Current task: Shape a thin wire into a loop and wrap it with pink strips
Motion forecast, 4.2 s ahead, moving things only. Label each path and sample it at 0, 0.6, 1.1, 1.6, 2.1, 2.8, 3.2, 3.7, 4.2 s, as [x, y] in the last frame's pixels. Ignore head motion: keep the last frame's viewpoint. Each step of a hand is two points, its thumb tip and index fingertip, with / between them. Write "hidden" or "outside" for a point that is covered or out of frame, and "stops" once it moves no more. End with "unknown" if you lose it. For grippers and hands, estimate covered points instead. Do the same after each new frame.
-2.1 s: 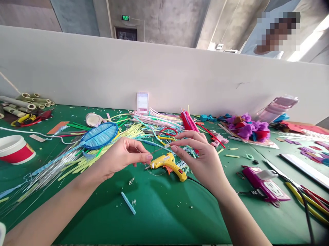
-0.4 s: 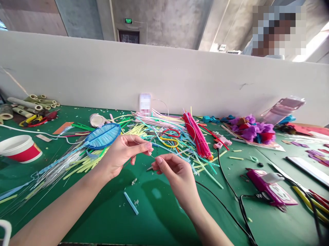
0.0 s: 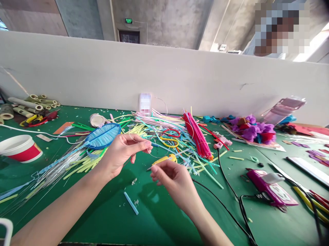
thin wire loop: [153, 126] [156, 126] [157, 127] [156, 127] [157, 129] [156, 129] [156, 142] [158, 168] [156, 164]
left hand: [152, 143]/[150, 146] [156, 143]/[153, 149] [156, 145]/[153, 149] [155, 145]/[153, 149] [158, 149]/[155, 153] [157, 149]/[156, 151] [154, 149]/[152, 153] [155, 162]/[149, 165] [147, 158]/[141, 160]
right hand: [150, 167]/[149, 172] [165, 146]/[162, 147] [158, 151]/[152, 142] [157, 152]/[153, 143] [154, 145]/[154, 151] [158, 153]/[152, 146] [181, 145]/[176, 137] [166, 152]/[165, 156] [181, 143]/[186, 156]

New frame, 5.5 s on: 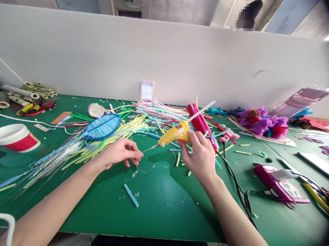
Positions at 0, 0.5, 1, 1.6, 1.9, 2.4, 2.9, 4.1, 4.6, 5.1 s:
thin wire loop: [155, 156] [155, 158] [155, 158] [155, 158] [156, 159] [155, 160] [155, 160] [155, 159] [155, 158] [150, 149]
yellow hot glue gun: [177, 133] [176, 134] [176, 134] [178, 134] [177, 134] [177, 135] [177, 135] [178, 135] [175, 135] [194, 130]
left hand: [147, 158]/[140, 159] [146, 159]/[140, 160] [145, 158]/[140, 159] [147, 157]/[139, 159] [146, 159]/[140, 160] [146, 159]/[140, 160] [146, 160]/[140, 161] [146, 158]/[140, 159] [146, 157]/[140, 158] [139, 149]/[133, 152]
right hand: [183, 141]/[184, 132] [185, 141]/[183, 133] [185, 141]/[184, 134] [187, 141]/[185, 133] [183, 142]/[184, 134] [185, 142]/[185, 134] [184, 142]/[185, 133] [185, 143]/[185, 134] [175, 143]/[181, 135] [192, 137]/[198, 141]

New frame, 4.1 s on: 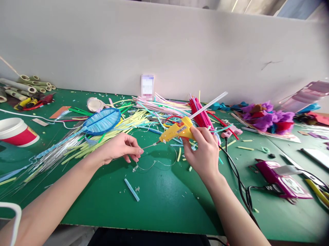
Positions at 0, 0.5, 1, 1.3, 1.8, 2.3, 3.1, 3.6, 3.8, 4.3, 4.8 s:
thin wire loop: [156, 154] [156, 153] [150, 144] [148, 142] [154, 149] [157, 160] [156, 166] stops
yellow hot glue gun: [179, 129] [177, 129] [197, 124] [169, 140] [163, 141] stops
left hand: [146, 153]/[139, 154] [146, 152]/[140, 153] [139, 144]/[132, 147] [136, 140]/[129, 144] [140, 147]/[134, 149] [144, 157]/[137, 157] [144, 161]/[137, 162] stops
right hand: [186, 138]/[186, 129] [176, 138]/[183, 130] [194, 131]/[200, 136] [169, 145]/[176, 146] [183, 131]/[182, 137] [162, 141]/[159, 150] [157, 149]/[156, 156] [158, 147]/[156, 156] [158, 147]/[156, 156] [157, 149]/[156, 156] [154, 154]/[156, 157]

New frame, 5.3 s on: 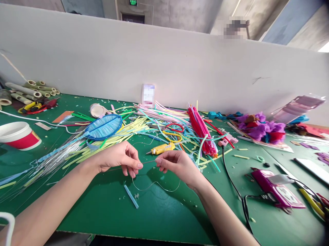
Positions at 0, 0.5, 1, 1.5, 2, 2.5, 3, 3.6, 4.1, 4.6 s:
right hand: [155, 160]/[156, 164] [155, 161]/[155, 164] [157, 160]/[155, 165] [154, 164]/[156, 165] [156, 160]/[155, 165] [154, 164]/[156, 165] [155, 163]/[156, 166] [155, 163]/[155, 167] [160, 160]/[155, 165] [161, 155]/[159, 162]

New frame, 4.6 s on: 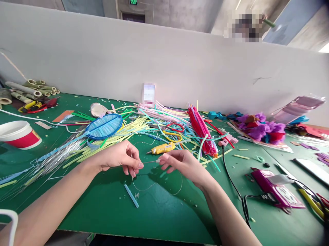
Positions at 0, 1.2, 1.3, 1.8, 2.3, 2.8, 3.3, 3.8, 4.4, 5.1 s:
thin wire loop: [157, 175] [157, 168] [157, 169] [159, 173] [159, 175] [159, 175] [159, 173] [159, 165] [168, 173] [172, 175]
left hand: [145, 167]/[139, 169] [146, 164]/[138, 164] [147, 164]/[138, 165] [148, 167]/[141, 168] [149, 169]/[141, 170] [150, 168]/[141, 169] [148, 169]/[140, 168] [147, 163]/[140, 162] [153, 167]/[146, 168] [152, 170]/[149, 172]
right hand: [162, 154]/[160, 161] [164, 152]/[167, 156] [161, 156]/[161, 157] [160, 160]/[160, 162] [162, 162]/[164, 162] [164, 162]/[164, 163] [171, 156]/[166, 157] [188, 139]/[189, 151] [150, 162]/[151, 161] [152, 166]/[157, 171]

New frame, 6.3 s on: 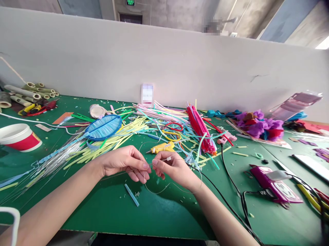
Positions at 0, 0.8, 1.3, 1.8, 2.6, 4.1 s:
thin wire loop: [170, 172] [152, 152] [153, 153] [156, 157] stops
yellow hot glue gun: [164, 147] [166, 148] [191, 128] [168, 140] stops
left hand: [150, 168]/[150, 172] [138, 151]/[137, 154] [140, 152]/[138, 156] [144, 155]/[142, 160] stops
right hand: [150, 162]/[155, 168] [168, 157]/[176, 154] [185, 138]/[197, 134] [171, 148]/[177, 142] [173, 147]/[177, 140] [173, 150]/[177, 144]

